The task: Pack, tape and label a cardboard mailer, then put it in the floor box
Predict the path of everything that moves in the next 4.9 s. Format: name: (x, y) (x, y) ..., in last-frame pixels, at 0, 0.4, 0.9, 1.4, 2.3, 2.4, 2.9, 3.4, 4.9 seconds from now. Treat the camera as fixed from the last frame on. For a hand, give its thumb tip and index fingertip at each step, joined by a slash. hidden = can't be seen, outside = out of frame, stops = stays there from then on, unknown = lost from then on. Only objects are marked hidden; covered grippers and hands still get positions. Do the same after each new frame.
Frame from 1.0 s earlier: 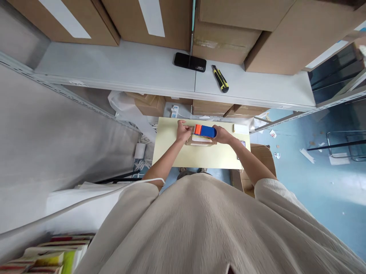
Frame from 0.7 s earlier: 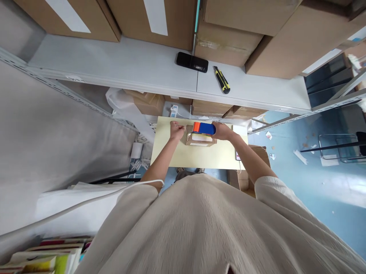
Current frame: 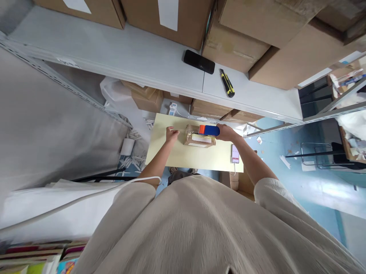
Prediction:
blue and orange tape dispenser: (209, 130) (210, 131) (210, 133) (212, 134) (237, 142) (235, 141) (222, 141) (218, 141) (223, 134)
left hand: (179, 133)/(173, 128) (185, 136)/(181, 132) (193, 140)/(194, 127) (192, 142)/(193, 125) (192, 142)/(191, 125) (193, 143)/(191, 124) (193, 143)/(191, 123) (193, 143)/(193, 124) (191, 131)/(189, 122)
right hand: (216, 138)/(215, 131) (216, 139)/(216, 131) (215, 139)/(214, 130) (219, 141)/(216, 133) (241, 149)/(241, 143) (240, 149)/(239, 142) (229, 148)/(226, 141) (223, 146)/(221, 139) (222, 136)/(224, 136)

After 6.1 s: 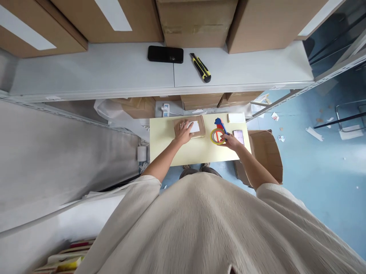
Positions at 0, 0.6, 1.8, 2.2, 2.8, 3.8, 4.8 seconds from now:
blue and orange tape dispenser: (214, 131) (213, 138) (217, 136) (219, 144) (216, 150) (214, 148) (213, 142)
small cardboard mailer box: (190, 128) (186, 132) (186, 132) (186, 132) (186, 132) (183, 134) (179, 135)
left hand: (191, 134)/(192, 125) (192, 137)/(193, 128) (203, 126)/(199, 118) (201, 122)/(203, 120) (201, 131)/(204, 129) (195, 138)/(196, 135) (190, 123)/(183, 123)

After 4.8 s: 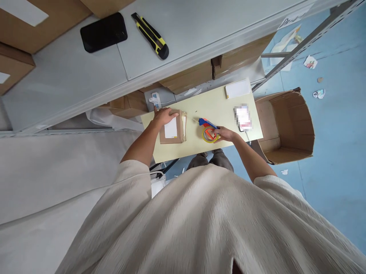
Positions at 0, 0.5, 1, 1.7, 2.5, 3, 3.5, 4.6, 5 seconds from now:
left hand: (179, 113)/(174, 113) (183, 138)/(189, 123) (182, 131)/(181, 114) (184, 133)/(179, 115) (185, 137)/(181, 114) (188, 121)/(173, 106) (180, 137)/(189, 120) (181, 127)/(168, 106) (184, 139)/(184, 112)
right hand: (210, 133)/(208, 130) (209, 131)/(209, 129) (208, 130)/(208, 128) (206, 127)/(207, 124) (208, 127)/(210, 125) (211, 131)/(212, 129) (212, 132)/(213, 130) (210, 129)/(211, 127) (209, 126)/(211, 125)

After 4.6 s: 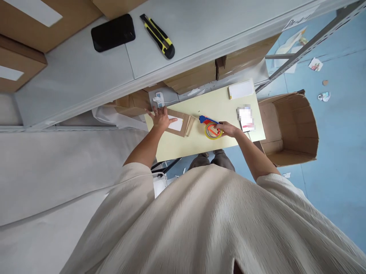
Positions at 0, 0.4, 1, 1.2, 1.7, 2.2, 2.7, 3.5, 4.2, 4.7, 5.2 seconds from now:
blue and orange tape dispenser: (211, 127) (210, 123) (204, 128) (204, 126) (203, 124) (205, 124) (206, 136) (222, 115) (203, 16) stops
left hand: (182, 125)/(170, 104) (185, 138)/(187, 111) (187, 138)/(188, 111) (187, 138)/(188, 111) (187, 138)/(188, 112) (187, 138)/(188, 113) (189, 134)/(187, 107) (188, 137)/(186, 113) (173, 132)/(169, 118) (168, 129)/(161, 116) (167, 120)/(161, 113)
right hand: (211, 128)/(212, 126) (211, 125)/(213, 124) (205, 132)/(206, 128) (206, 133)/(206, 127) (209, 133)/(207, 125) (211, 133)/(209, 128) (212, 143)/(211, 137) (221, 116)/(227, 118) (211, 33)/(208, 3) (195, 104)/(196, 94) (180, 129)/(183, 125)

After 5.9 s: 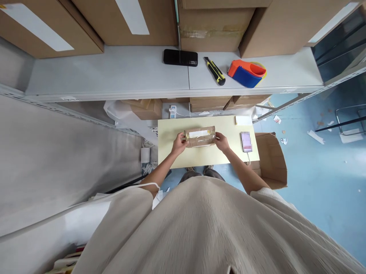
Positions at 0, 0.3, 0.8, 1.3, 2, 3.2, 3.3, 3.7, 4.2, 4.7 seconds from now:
white label sheet: hidden hidden hidden (246, 119) (242, 118) (245, 118) (244, 118) (244, 118) (246, 118) (237, 126)
left hand: (188, 142)/(184, 133) (188, 142)/(187, 135) (190, 137)/(187, 128) (229, 135)/(233, 129) (235, 135)/(238, 132) (238, 120)/(236, 117) (238, 120)/(237, 118) (238, 121)/(238, 118) (239, 116)/(237, 119) (235, 123)/(236, 124)
right hand: (212, 140)/(212, 133) (212, 140)/(212, 138) (218, 135)/(218, 133) (244, 130)/(244, 129) (236, 120)/(241, 120) (248, 117)/(250, 114) (250, 116)/(251, 115) (250, 115)/(250, 115) (250, 117)/(248, 118) (245, 118)/(241, 117)

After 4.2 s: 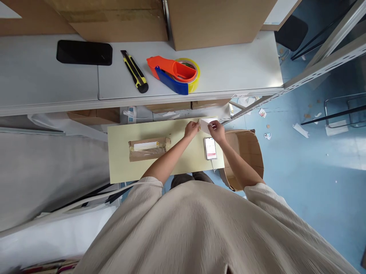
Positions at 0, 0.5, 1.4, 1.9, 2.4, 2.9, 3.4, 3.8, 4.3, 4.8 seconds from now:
white label sheet: (205, 126) (196, 135) (199, 131) (193, 136) (187, 135) (168, 139) (146, 149) (135, 162) (132, 159) (133, 158)
left hand: (199, 122)/(197, 126) (196, 131)/(197, 131) (199, 128)/(200, 132) (192, 126)/(194, 128) (181, 127)/(181, 123) (155, 133)/(157, 137) (132, 150)/(134, 150) (134, 156)/(134, 154) (130, 153)/(134, 155) (135, 151)/(135, 155)
right hand: (209, 125)/(209, 125) (204, 126)/(201, 124) (203, 127)/(202, 128) (210, 120)/(208, 123) (194, 130)/(194, 127) (175, 140)/(174, 138) (151, 149)/(159, 140) (131, 156)/(138, 154) stops

